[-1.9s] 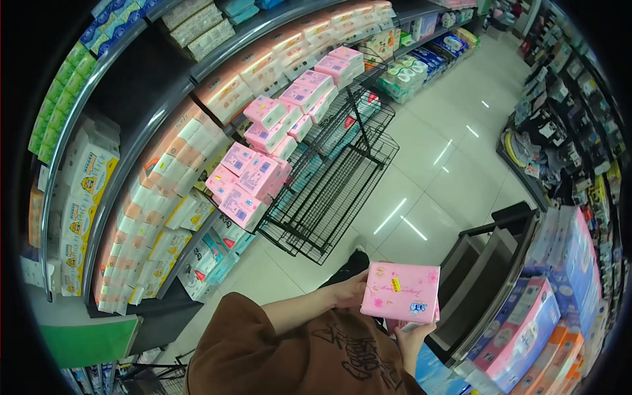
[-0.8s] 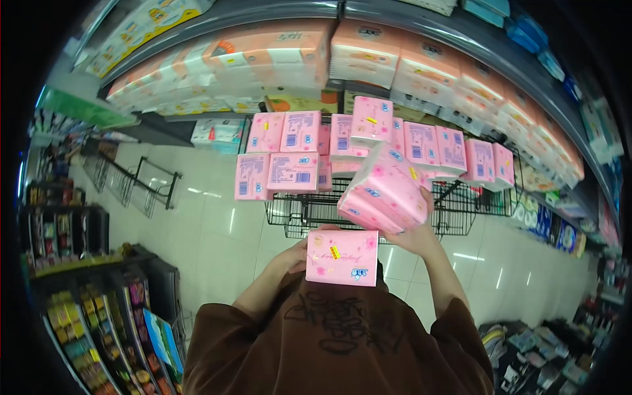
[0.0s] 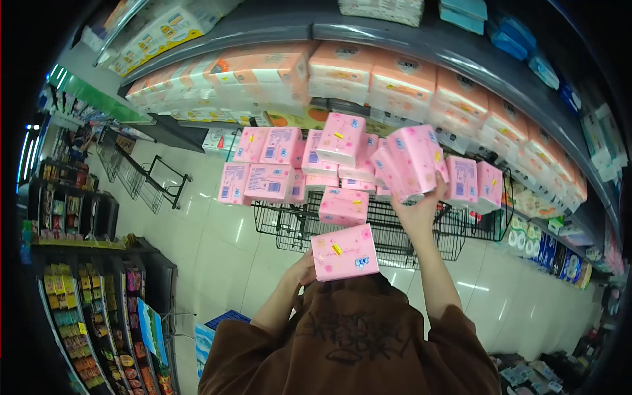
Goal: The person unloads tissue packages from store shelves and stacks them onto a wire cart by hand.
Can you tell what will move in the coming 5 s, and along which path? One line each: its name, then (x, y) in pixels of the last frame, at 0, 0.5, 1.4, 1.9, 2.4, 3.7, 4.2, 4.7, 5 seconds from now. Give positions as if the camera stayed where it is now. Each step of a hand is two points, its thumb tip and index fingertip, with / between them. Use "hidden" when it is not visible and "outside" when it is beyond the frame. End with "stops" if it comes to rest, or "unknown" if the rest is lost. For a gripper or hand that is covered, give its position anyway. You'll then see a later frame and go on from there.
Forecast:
pink tissue pack: (345, 253) (337, 249) (353, 247) (402, 265) (394, 269) (498, 229) (496, 226) (497, 226) (499, 230)
pink tissue pack: hidden hidden hidden (374, 277) (474, 246) (462, 223) stops
pink tissue pack: (395, 171) (391, 223) (384, 212) stops
pink tissue pack: (420, 158) (403, 212) (427, 217) stops
left hand: (320, 255)/(332, 243) (319, 246)/(330, 243) (334, 241)/(345, 241) (378, 273)/(381, 241) (387, 278)/(387, 251) (357, 264)/(356, 258) (292, 288)/(291, 287) (343, 212)/(325, 204) (343, 218)/(321, 207)
right hand: (395, 196)/(436, 172) (402, 243)/(420, 212) (437, 239)/(449, 224) (410, 292)/(429, 249) (485, 251)/(490, 245) (500, 240)/(501, 240) (501, 236)/(502, 235) stops

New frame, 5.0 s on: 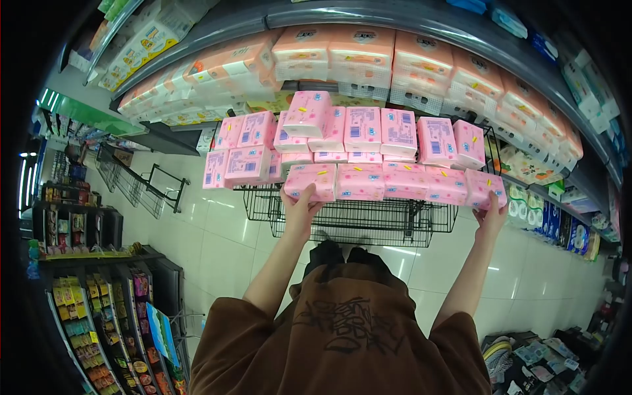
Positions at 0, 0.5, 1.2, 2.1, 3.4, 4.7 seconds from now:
black wire cart: (360, 200) (360, 200) (360, 200) (351, 191) (392, 202) (450, 262)
pink tissue pack: (486, 189) (482, 189) (471, 185) (472, 191) stops
pink tissue pack: (310, 182) (312, 180) (301, 179) (308, 203) stops
pink tissue pack: (359, 182) (358, 181) (347, 181) stops
left hand: (312, 185)/(295, 181) (318, 180)/(302, 177) (307, 179)/(283, 181) (309, 241)/(310, 231) (513, 208)/(508, 185) (497, 255)/(487, 260)
right hand: (492, 190)/(496, 193) (488, 188)/(492, 191) (472, 185)/(481, 194) (382, 253)/(391, 243) (421, 361)/(418, 360) (530, 329)/(527, 328)

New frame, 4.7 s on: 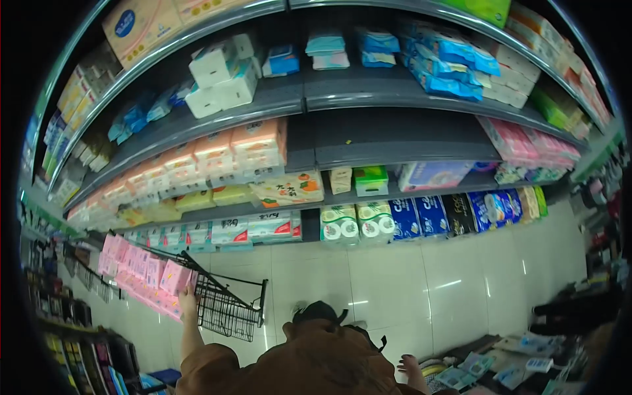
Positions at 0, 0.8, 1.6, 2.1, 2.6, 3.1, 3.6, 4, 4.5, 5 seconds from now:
black wire cart: (188, 294) (216, 262) (288, 278) (357, 286) (432, 295) (480, 268) (509, 250) (527, 246) (543, 236) (543, 233)
left hand: (187, 279)/(192, 286) (215, 239)/(220, 258) unknown
right hand: (401, 357)/(401, 356) (428, 282)/(427, 283) unknown

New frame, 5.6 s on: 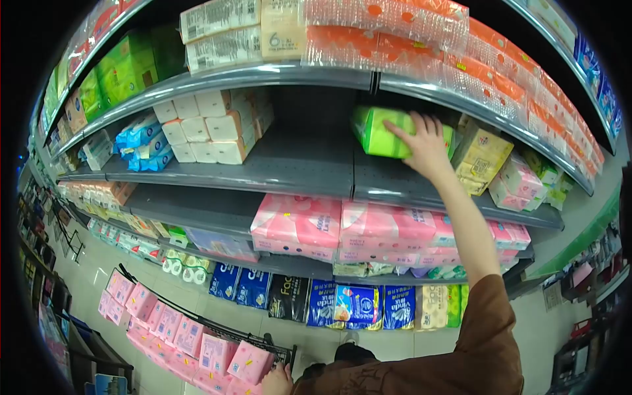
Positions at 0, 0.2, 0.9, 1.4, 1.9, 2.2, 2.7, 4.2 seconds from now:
black wire cart: (202, 341) (204, 344) (203, 340) (207, 348) (218, 356) (217, 353) (207, 345) (212, 340)
green tissue multipack: (405, 133) (416, 137) (410, 148) (404, 145) (403, 145) (403, 145) (403, 145) (411, 154)
pink tissue pack: (251, 362) (251, 362) (251, 362) (251, 362) (251, 362) (251, 362) (251, 362) (288, 145)
left hand: (288, 367)/(282, 371) (287, 368)/(281, 371) (287, 366)/(282, 366) (288, 362)/(282, 367) (288, 351)/(281, 351) (286, 344)/(279, 343) (286, 339)/(280, 337) (304, 162)/(295, 142)
right hand: (409, 154)/(387, 123) (421, 158)/(398, 126) (403, 172)/(400, 152) (409, 168)/(411, 148) (383, 176)/(391, 149) (385, 179)/(393, 151) (405, 171)/(402, 152) (415, 172)/(406, 152)

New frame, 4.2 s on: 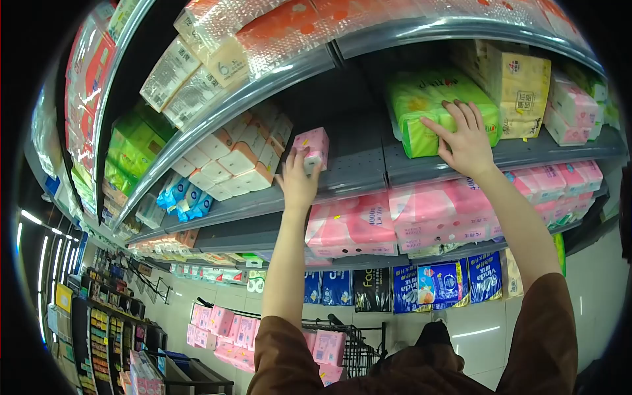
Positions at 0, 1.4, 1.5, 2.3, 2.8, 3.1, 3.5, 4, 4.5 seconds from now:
green tissue multipack: (441, 111) (429, 121) (428, 114) (438, 109) (442, 108) (440, 112) (422, 120) (418, 121) (399, 143)
pink tissue pack: (311, 148) (318, 145) (318, 145) (318, 145) (317, 130) (319, 127) hidden hidden hidden
pink tissue pack: (327, 347) (284, 346) (287, 337) (302, 128) (317, 108) (310, 112) hidden hidden hidden
left hand: (322, 166)/(305, 149) (296, 357)/(272, 350) (299, 350)/(273, 340) (323, 148)/(295, 123) (324, 121)/(296, 101) (322, 113)/(282, 96) (291, 299)/(268, 287) (291, 359)/(273, 352) (305, 355)/(295, 345)
right hand: (447, 135)/(425, 116) (443, 133)/(422, 114) (443, 134)/(422, 114) (448, 136)/(426, 118) (449, 137)/(428, 118) (449, 137)/(425, 117) (446, 130)/(428, 113) (448, 134)/(441, 113) (420, 150)/(412, 121)

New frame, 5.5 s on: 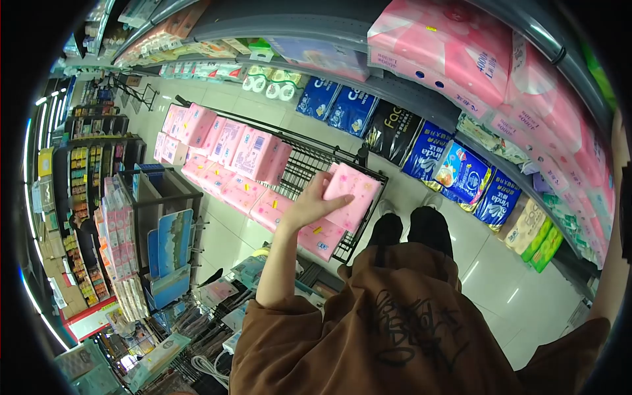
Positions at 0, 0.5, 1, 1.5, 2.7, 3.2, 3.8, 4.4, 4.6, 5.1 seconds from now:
pink tissue pack: (274, 210) (274, 210) (274, 210) (274, 210) (274, 210) (274, 210) (274, 210) (274, 210) (278, 209) (271, 233)
pink tissue pack: (352, 197) (354, 201) (306, 113) hidden hidden hidden hidden hidden hidden hidden
pink tissue pack: (334, 176) (338, 179) (343, 160) outside outside outside hidden hidden hidden hidden
left hand: (351, 199)/(330, 179) (359, 207)/(341, 185) (319, 163)/(270, 100) unknown

